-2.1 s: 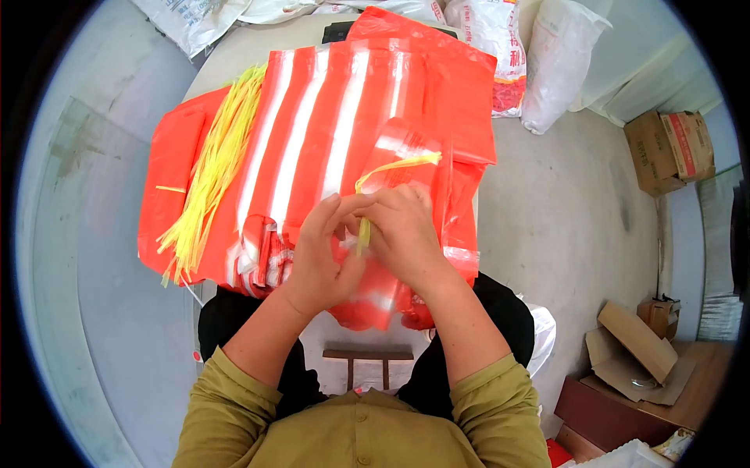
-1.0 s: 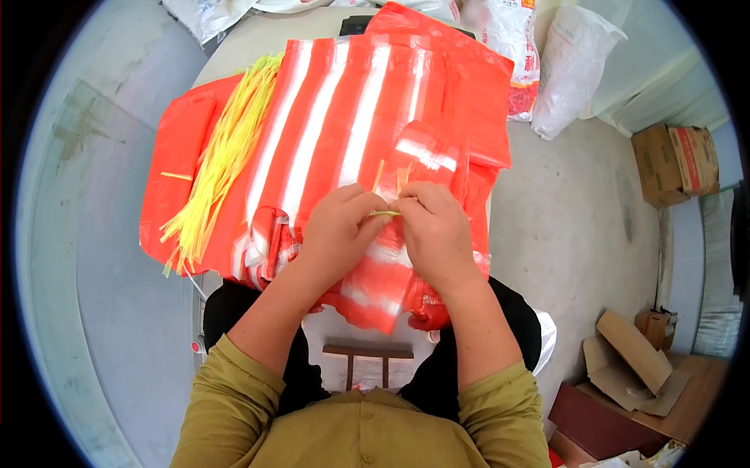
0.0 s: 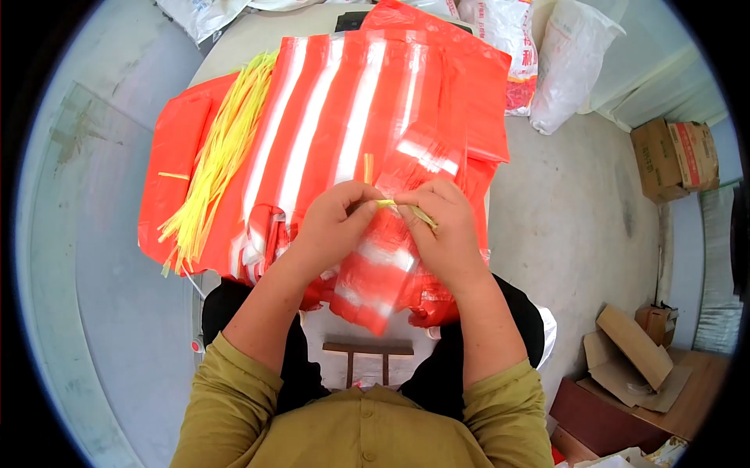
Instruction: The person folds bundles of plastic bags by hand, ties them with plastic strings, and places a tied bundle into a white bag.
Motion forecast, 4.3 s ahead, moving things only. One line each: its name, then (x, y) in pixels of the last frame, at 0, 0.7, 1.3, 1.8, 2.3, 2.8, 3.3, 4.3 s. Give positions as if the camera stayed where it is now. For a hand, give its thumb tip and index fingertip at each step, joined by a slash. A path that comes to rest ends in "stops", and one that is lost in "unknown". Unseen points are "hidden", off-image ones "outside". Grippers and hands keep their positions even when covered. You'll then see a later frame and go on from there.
yellow plastic string: (390, 204) (407, 214) (384, 213) (385, 215) (396, 222) (371, 214) (381, 212) (394, 213)
left hand: (373, 205)/(376, 203) (370, 213)/(361, 219) (369, 209)/(360, 216) (389, 249)/(382, 247) (390, 223)/(397, 210) (388, 216)/(385, 218) (386, 214)/(387, 218) (383, 210)/(383, 215)
right hand: (400, 211)/(399, 197) (445, 214)/(452, 222) (393, 243)/(401, 243) (395, 231)/(391, 214) (400, 222)/(395, 209) (396, 225)/(398, 217) (397, 225)/(395, 215) (402, 225)/(399, 212)

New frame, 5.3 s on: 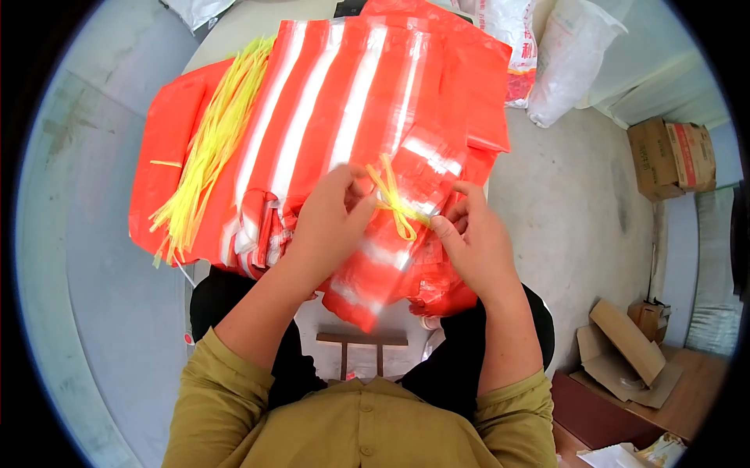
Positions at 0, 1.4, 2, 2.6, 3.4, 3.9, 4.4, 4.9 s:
folded red-and-white striped plastic bag bundle: (400, 222) (411, 214) (420, 207) (419, 207) (419, 222) (419, 221) (440, 245) (587, 334)
yellow plastic string: (396, 207) (419, 191) (434, 180) (434, 184) (413, 189) (433, 206) (449, 224) (597, 332)
left hand: (366, 196)/(367, 183) (401, 245)/(402, 218) (399, 228)/(400, 207) (398, 244)/(398, 213) (384, 258)/(389, 239) (380, 258)/(388, 242) (415, 283)/(417, 255) (407, 391)/(404, 372)
right hand: (434, 223)/(449, 190) (445, 189)/(459, 164) (442, 211)/(463, 176) (447, 211)/(465, 177) (404, 232)/(411, 173) (453, 159)/(472, 135) (443, 262)/(446, 216) (583, 356)/(595, 325)

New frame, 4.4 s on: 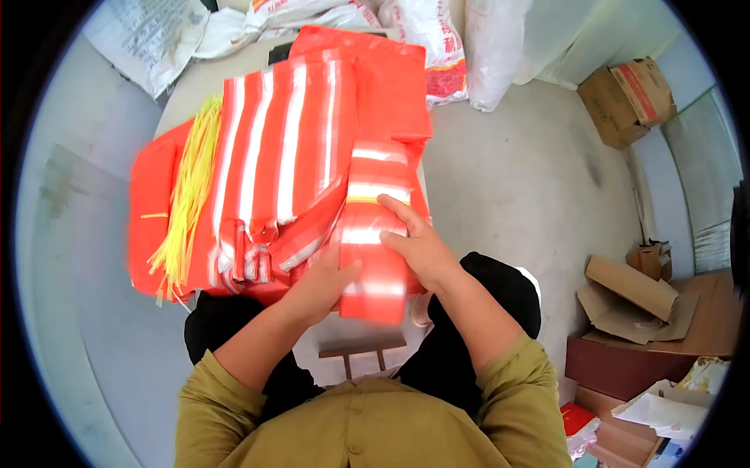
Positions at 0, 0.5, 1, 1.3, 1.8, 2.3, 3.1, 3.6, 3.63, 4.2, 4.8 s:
folded red-and-white striped plastic bag bundle: (376, 225) (556, 274) (500, 339) (493, 333) (493, 330) stops
yellow plastic string: (368, 200) (562, 266) (504, 334) (496, 331) (496, 327) (500, 316) stops
left hand: (361, 260)/(363, 240) (386, 365)/(386, 353) (417, 355)/(415, 346) (440, 356)/(431, 351) (439, 349)/(426, 351) (436, 343)/(423, 355) (435, 343)/(430, 358) (434, 343)/(428, 358) (434, 343)/(428, 358) (436, 339)/(426, 354) (447, 345)/(438, 355)
right hand: (380, 236)/(378, 201) (562, 299)/(565, 266) (499, 353)/(502, 336) (489, 349)/(492, 334) (486, 346)/(496, 331) (483, 323)/(497, 307) (486, 318)/(501, 299) (487, 316)/(504, 296) (487, 317)/(504, 299) (474, 339)/(491, 327) (466, 351)/(475, 341)

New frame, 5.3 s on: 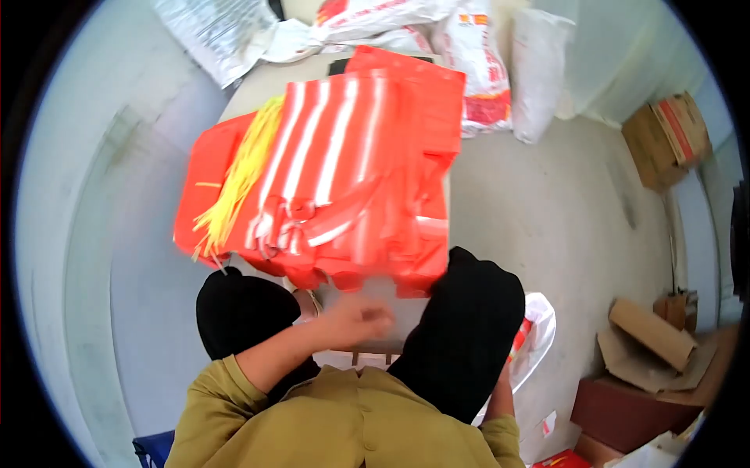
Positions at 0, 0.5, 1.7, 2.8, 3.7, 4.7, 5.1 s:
red-and-white striped plastic bag bundle: (326, 152) (326, 152) (313, 163) (316, 152) (318, 150) (295, 168) (307, 151)
left hand: (386, 323)/(389, 321) (295, 216)/(299, 191) (282, 220)/(289, 205) (251, 177)/(257, 168) (252, 172)/(256, 166) (242, 230)/(256, 213) (246, 197)/(252, 187)
right hand: (492, 348)/(494, 342) (449, 229)/(441, 204) (335, 231)/(325, 214) (310, 181)/(309, 186) (330, 181)/(324, 181) (249, 258)/(232, 236) (289, 194)/(298, 173)

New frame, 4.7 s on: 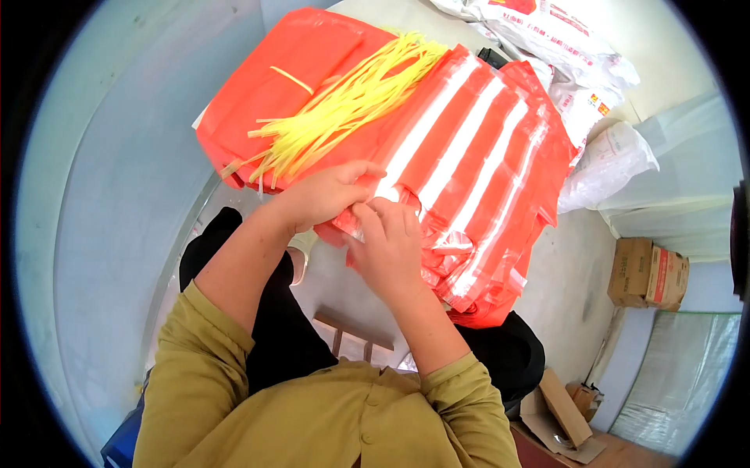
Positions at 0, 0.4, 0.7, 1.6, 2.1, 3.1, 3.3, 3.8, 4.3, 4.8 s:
red-and-white striped plastic bag bundle: (454, 158) (471, 143) (469, 146) (476, 159) (482, 165) (486, 183) (486, 176) (484, 169) (485, 172) (489, 172)
left hand: (362, 196)/(382, 178) (396, 159)/(402, 147) (427, 190)/(441, 180) (425, 209)/(439, 202) (450, 187)/(440, 191) (428, 239)/(445, 235) (432, 243)/(447, 239) (430, 237)/(436, 233) (443, 243)/(447, 238) (455, 224)/(449, 221)
right hand: (352, 237)/(357, 205) (455, 196)/(473, 178) (456, 200)/(468, 186) (457, 233)/(460, 225) (517, 236)/(527, 224) (508, 302)/(519, 277) (503, 260)/(504, 238) (472, 230)/(472, 209) (469, 221)/(471, 207) (473, 245)/(476, 232)

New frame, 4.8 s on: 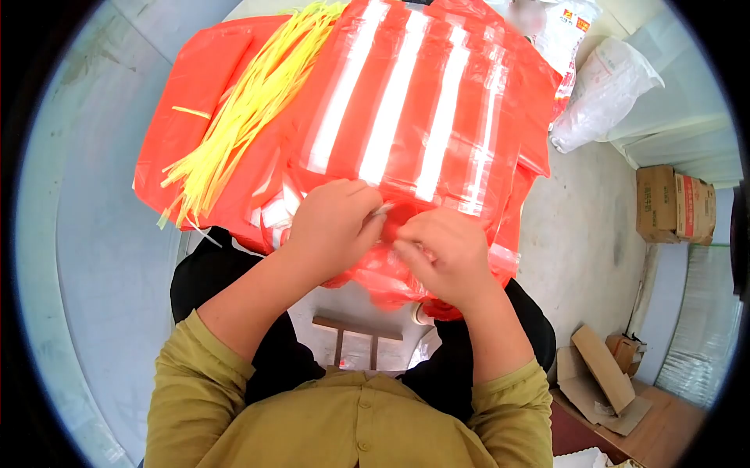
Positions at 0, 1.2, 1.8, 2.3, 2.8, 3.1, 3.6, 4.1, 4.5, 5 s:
red-and-white striped plastic bag bundle: (405, 135) (411, 148) (414, 166) (420, 167) (425, 167) (428, 163) (421, 200) stops
left hand: (379, 215)/(366, 215) (342, 225)/(358, 203) (335, 198)/(328, 191) (317, 197)/(323, 185) (312, 227)/(334, 190) (299, 202)/(326, 181) (313, 164)/(307, 170) (328, 155)/(311, 157) (359, 218)/(377, 180) (361, 218)/(398, 183)
right hand: (403, 241)/(401, 224) (432, 245)/(416, 219) (453, 222)/(450, 197) (483, 245)/(480, 230) (479, 267)/(480, 231) (498, 261)/(491, 234) (505, 229)/(502, 228) (504, 224)/(494, 215) (501, 234)/(497, 218) (432, 257)/(438, 208)

